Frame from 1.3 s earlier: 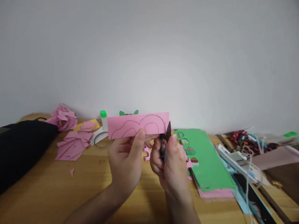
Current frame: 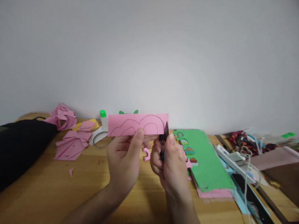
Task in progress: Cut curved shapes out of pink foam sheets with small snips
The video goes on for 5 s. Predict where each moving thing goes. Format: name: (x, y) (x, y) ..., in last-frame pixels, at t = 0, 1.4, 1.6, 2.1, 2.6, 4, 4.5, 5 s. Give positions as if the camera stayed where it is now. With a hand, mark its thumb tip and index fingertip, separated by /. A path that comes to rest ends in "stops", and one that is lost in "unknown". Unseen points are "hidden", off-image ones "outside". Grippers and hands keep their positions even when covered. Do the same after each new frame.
pink sheet with drawn curves: (139, 124) (135, 127) (135, 126) (135, 126) (137, 127) (137, 122) (137, 118) (140, 121)
left hand: (143, 129)/(147, 141) (150, 128)/(149, 148) (149, 127)/(149, 147) (149, 127)/(147, 147) (149, 131)/(146, 150) (148, 131)/(143, 151) (143, 128)/(143, 143) (148, 129)/(140, 150)
right hand: (169, 132)/(157, 153) (166, 133)/(156, 154) (166, 133)/(157, 155) (165, 135)/(156, 156) stops

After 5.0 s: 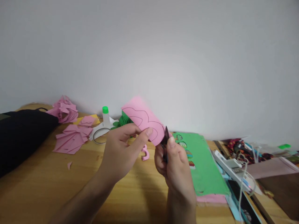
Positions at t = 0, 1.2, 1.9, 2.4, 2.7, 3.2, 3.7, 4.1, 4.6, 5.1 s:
pink sheet with drawn curves: (145, 119) (146, 118) (149, 120) (149, 120) (151, 120) (154, 123) (154, 123) (153, 123) (155, 128) (155, 128)
small black snips: (166, 142) (163, 144) stops
left hand: (153, 129)/(144, 148) (146, 128)/(145, 145) (147, 130)/(146, 146) (145, 129)/(146, 140) (143, 127)/(145, 140) (146, 131)/(147, 141) (146, 130)/(148, 139) (145, 129)/(147, 140) (147, 133)/(148, 147) (147, 134)/(147, 148)
right hand: (168, 136)/(160, 158) (165, 137)/(159, 158) (163, 136)/(159, 157) (164, 139)/(159, 161) (161, 142)/(159, 163) stops

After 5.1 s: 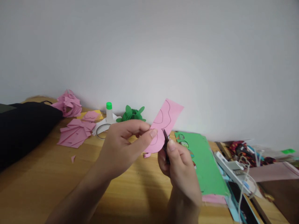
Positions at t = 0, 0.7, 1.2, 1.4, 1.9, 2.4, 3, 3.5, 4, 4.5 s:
pink sheet with drawn curves: (162, 126) (162, 127) (164, 129) (163, 130) (162, 123) (162, 143) (151, 121) (166, 137) (167, 138) (168, 139)
small black snips: (167, 144) (165, 145) (165, 147) (165, 147) (183, 143) (187, 146) (179, 146) (173, 136) (171, 151) (170, 150)
left hand: (152, 133)/(152, 146) (155, 131)/(154, 144) (151, 132)/(154, 143) (152, 132)/(152, 145) (154, 126)/(152, 138) (162, 139)/(160, 149) (152, 119)/(144, 127) (166, 137)/(162, 143) (165, 136)/(163, 143) (166, 137)/(165, 146)
right hand: (167, 140)/(163, 163) (166, 142)/(164, 164) (166, 142)/(166, 166) (166, 143)/(168, 167) (187, 138)/(170, 152) (166, 144)/(168, 150) (189, 140)/(165, 158) (174, 138)/(165, 159) (168, 138)/(159, 157) (167, 140)/(160, 159)

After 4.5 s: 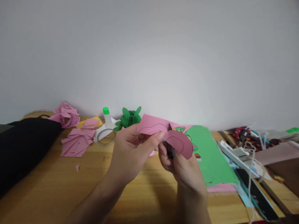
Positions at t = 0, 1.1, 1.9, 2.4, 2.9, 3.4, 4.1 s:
pink sheet with drawn curves: (165, 134) (165, 134) (164, 133) (162, 133) (162, 135) (161, 138) (158, 138)
small black snips: (170, 145) (170, 146) (169, 145) (167, 132) (168, 133) (168, 134) (165, 135)
left hand: (163, 133)/(163, 142) (162, 132)/(164, 142) (161, 131)/(160, 146) (159, 132)/(160, 144) (160, 135)/(161, 145) (160, 138)/(165, 140) (156, 133)/(155, 145)
right hand: (166, 136)/(161, 156) (162, 137)/(162, 157) (161, 143)/(163, 157) (162, 144)/(171, 160) (170, 134)/(173, 157) (174, 136)/(170, 153) (168, 134)/(168, 158)

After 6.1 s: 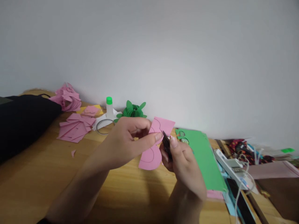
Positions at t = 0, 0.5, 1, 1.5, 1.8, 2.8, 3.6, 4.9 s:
pink sheet with drawn curves: (156, 143) (155, 144) (155, 144) (155, 144) (156, 146) (158, 151) (161, 151) (166, 150)
small black snips: (167, 146) (167, 146) (167, 145) (167, 145) (167, 145) (168, 142) (169, 140) (167, 131)
right hand: (169, 136)/(167, 164) (170, 136)/(169, 166) (170, 135)/(168, 164) (169, 135)/(168, 165) (169, 135)/(167, 164) (171, 134)/(167, 163) (172, 135)/(166, 163) (173, 135)/(165, 158)

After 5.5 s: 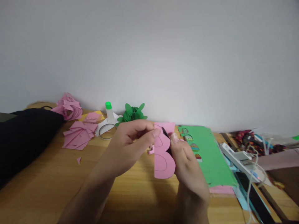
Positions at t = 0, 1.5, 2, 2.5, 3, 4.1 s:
pink sheet with drawn curves: (163, 151) (154, 160) (151, 165) (150, 167) (147, 167) (145, 167)
small black snips: (168, 137) (167, 148) stops
left hand: (156, 130)/(153, 147) (156, 137)/(144, 154) (160, 141)/(141, 158) (155, 142)/(142, 158) (157, 137)/(140, 154) (155, 141)/(141, 154)
right hand: (171, 136)/(171, 157) (167, 138)/(168, 168) (167, 139)/(172, 170) (167, 140)/(172, 170) (167, 139)/(171, 168) (167, 140)/(174, 171)

